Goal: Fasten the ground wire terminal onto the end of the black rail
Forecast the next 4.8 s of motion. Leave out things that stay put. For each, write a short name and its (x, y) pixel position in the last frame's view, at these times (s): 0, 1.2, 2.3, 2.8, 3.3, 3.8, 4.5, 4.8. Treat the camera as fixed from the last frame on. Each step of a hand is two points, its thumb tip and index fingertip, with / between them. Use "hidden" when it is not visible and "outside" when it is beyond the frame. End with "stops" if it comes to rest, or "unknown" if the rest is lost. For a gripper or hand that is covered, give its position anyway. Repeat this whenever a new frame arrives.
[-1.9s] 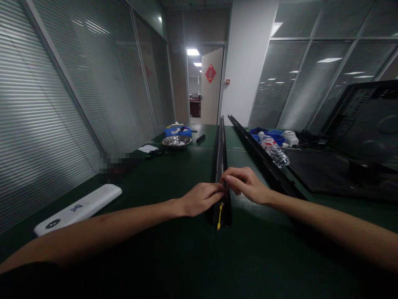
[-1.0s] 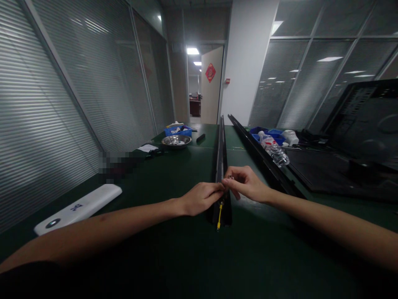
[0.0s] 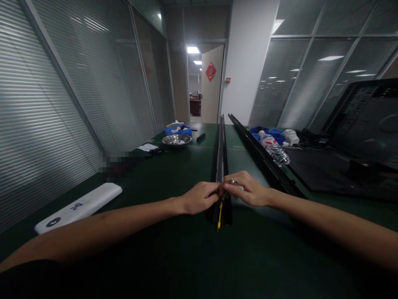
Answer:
left hand: (218, 197)/(219, 201) (219, 196)/(220, 200) (225, 197)/(228, 199) (226, 196)/(229, 200) (226, 196)/(227, 201) stops
right hand: (225, 188)/(225, 197) (222, 188)/(224, 196) (221, 188)/(222, 189) (223, 177)/(218, 173) (239, 119)/(230, 122) (232, 182)/(227, 183) (230, 183)/(226, 187) (229, 183)/(225, 187)

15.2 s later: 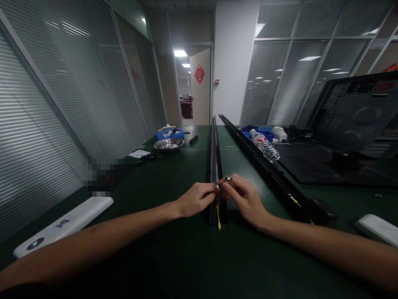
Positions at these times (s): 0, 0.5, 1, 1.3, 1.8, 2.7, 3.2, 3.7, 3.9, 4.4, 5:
right hand: (225, 186)/(220, 188) (224, 186)/(220, 189) (223, 186)/(222, 192) (222, 189)/(223, 191) (223, 189)/(225, 192) (224, 192)/(230, 197) (222, 191)/(227, 195) stops

